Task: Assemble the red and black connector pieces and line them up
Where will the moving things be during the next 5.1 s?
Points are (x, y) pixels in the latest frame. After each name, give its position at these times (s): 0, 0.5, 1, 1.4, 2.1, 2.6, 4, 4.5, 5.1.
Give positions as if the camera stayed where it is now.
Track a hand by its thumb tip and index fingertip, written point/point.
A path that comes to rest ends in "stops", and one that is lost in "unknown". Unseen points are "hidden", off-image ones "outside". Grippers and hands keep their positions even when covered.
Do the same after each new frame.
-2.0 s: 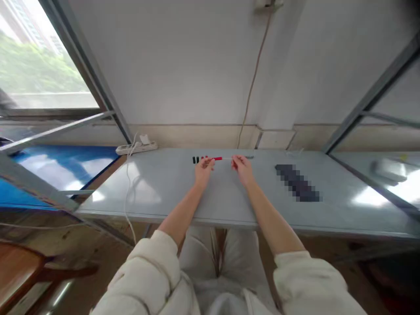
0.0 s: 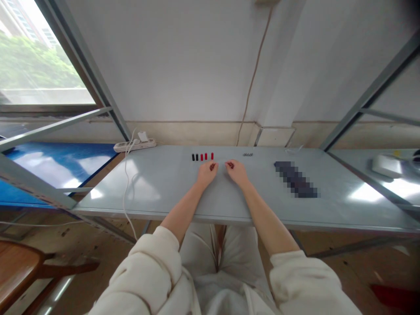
small red connector piece: (212, 156) (212, 156) (212, 156) (215, 157) (221, 160) (218, 160) (221, 167) (233, 155) (233, 155)
left hand: (218, 165)/(218, 168) (217, 164)/(218, 168) (216, 165)/(215, 157) (216, 161)/(212, 150) (219, 161)/(218, 161) (216, 159)/(217, 161) (220, 162)/(220, 164) (221, 166)/(222, 167) (222, 167)/(223, 168)
right hand: (227, 164)/(225, 164) (227, 164)/(225, 166) (227, 164)/(225, 166) (226, 164)/(224, 166) (229, 157)/(228, 167) (225, 159)/(226, 164) (220, 169)/(221, 171) (232, 158)/(234, 160) (232, 157)/(233, 158)

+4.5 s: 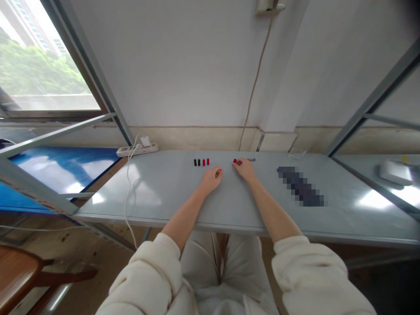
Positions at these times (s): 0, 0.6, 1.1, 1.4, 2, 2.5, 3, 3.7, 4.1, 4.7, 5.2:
small red connector piece: (208, 162) (208, 162) (208, 162) (208, 162) (208, 161) (224, 168) (227, 169) (219, 167) (210, 163) (219, 170) (221, 172)
left hand: (223, 172)/(224, 173) (223, 173)/(225, 174) (220, 173)/(221, 166) (213, 170)/(209, 157) (212, 168)/(209, 157) (221, 167)/(220, 166) (223, 170)/(223, 170) (215, 163)/(217, 173) (206, 160)/(210, 166) (218, 163)/(218, 169) (218, 166)/(219, 169)
right hand: (234, 163)/(236, 165) (234, 162)/(235, 164) (237, 165)/(236, 164) (239, 166)/(240, 161) (226, 171)/(225, 173) (228, 163)/(226, 172) (232, 161)/(230, 174) (225, 164)/(228, 172) (226, 164)/(228, 167) (220, 170)/(222, 172) (219, 175)/(220, 175)

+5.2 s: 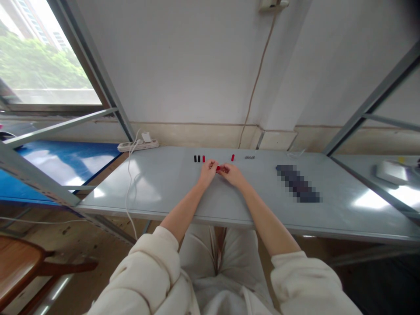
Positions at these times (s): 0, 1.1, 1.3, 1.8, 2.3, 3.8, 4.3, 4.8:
small red connector piece: (220, 168) (233, 161) stops
small red connector piece: (203, 158) (203, 158) (203, 158) (203, 158) hidden (216, 161) (215, 161) (219, 166)
left hand: (218, 163)/(218, 166) (218, 168)/(219, 168) (218, 168)/(219, 168) (214, 170)/(213, 160) (208, 165)/(204, 153) (214, 156)/(213, 161) (220, 163)/(219, 163) (223, 170)/(223, 168)
right hand: (218, 171)/(219, 172) (233, 164)/(234, 164) (234, 164)/(235, 164) (237, 166)/(238, 166) (225, 165)/(228, 168) (220, 166)/(222, 166) (223, 169)/(224, 168) (239, 169)/(239, 168)

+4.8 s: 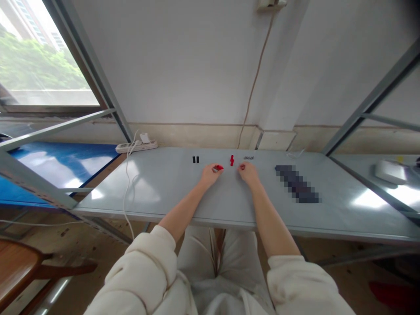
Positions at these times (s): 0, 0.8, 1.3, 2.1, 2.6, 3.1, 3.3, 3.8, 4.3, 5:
small red connector piece: (219, 167) (230, 164) (232, 164) (232, 164) hidden hidden hidden hidden hidden hidden
small black connector piece: (198, 159) (198, 159) (198, 159) (198, 159) (222, 162) (219, 163) (216, 162) (216, 158) (210, 156) (230, 167)
left hand: (222, 170)/(223, 168) (233, 168)/(231, 167) (218, 162)/(217, 157) (200, 161)/(201, 157) (220, 162)/(221, 161) (216, 159)/(218, 167) (211, 157)/(213, 168) (217, 159)/(219, 162) (212, 157)/(211, 157) (232, 170)/(231, 170)
right hand: (239, 169)/(239, 168) (237, 169)/(237, 169) (237, 170)/(240, 170) (221, 170)/(225, 176) (227, 160)/(226, 168) (225, 161)/(225, 170) (224, 162)/(221, 167) (222, 165)/(221, 164) (225, 168)/(225, 168) (239, 172)/(239, 171)

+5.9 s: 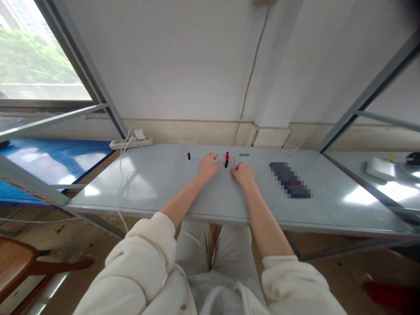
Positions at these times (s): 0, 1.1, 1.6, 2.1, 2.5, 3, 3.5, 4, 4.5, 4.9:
small black connector piece: (189, 156) (215, 159) (214, 158) (212, 157) (206, 154) (225, 165) (225, 166) (224, 166) (224, 165) (217, 155)
left hand: (221, 162)/(220, 156) (213, 158)/(213, 157) (213, 157)/(213, 157) (213, 158)/(212, 159) (210, 155)/(209, 156) (227, 169)/(225, 168) (225, 171)/(226, 166) (225, 170)/(226, 167) (223, 169)/(225, 166) (215, 157)/(214, 156)
right hand: (232, 170)/(236, 170) (223, 159)/(221, 164) (222, 160)/(220, 162) (219, 162)/(218, 160) (223, 163)/(223, 161) (232, 174)/(232, 173) (234, 174)/(234, 174) (236, 171)/(236, 170) (229, 149)/(230, 149) (227, 159)/(228, 159)

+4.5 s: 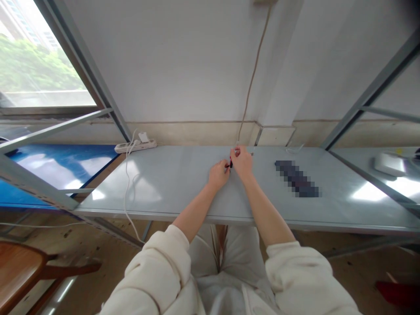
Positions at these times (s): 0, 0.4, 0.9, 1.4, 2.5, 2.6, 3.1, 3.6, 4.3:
small black connector piece: (229, 165) (222, 155) (222, 155) (220, 154) (222, 155) (220, 155) (197, 153) (190, 159) (191, 158)
left hand: (228, 169)/(230, 166) (219, 157)/(218, 156) (219, 157)/(218, 157) (219, 158)/(217, 153) (219, 158)/(218, 152) (220, 158)/(215, 151) (199, 157)/(198, 154) (192, 161)/(191, 160) (220, 163)/(216, 150)
right hand: (233, 150)/(234, 150) (231, 160)/(232, 159) (229, 162)/(230, 162) (228, 163)/(228, 161) (225, 161)/(226, 160) (223, 161)/(225, 160) (223, 163)/(223, 159) (230, 158)/(228, 156) (247, 166)/(246, 164)

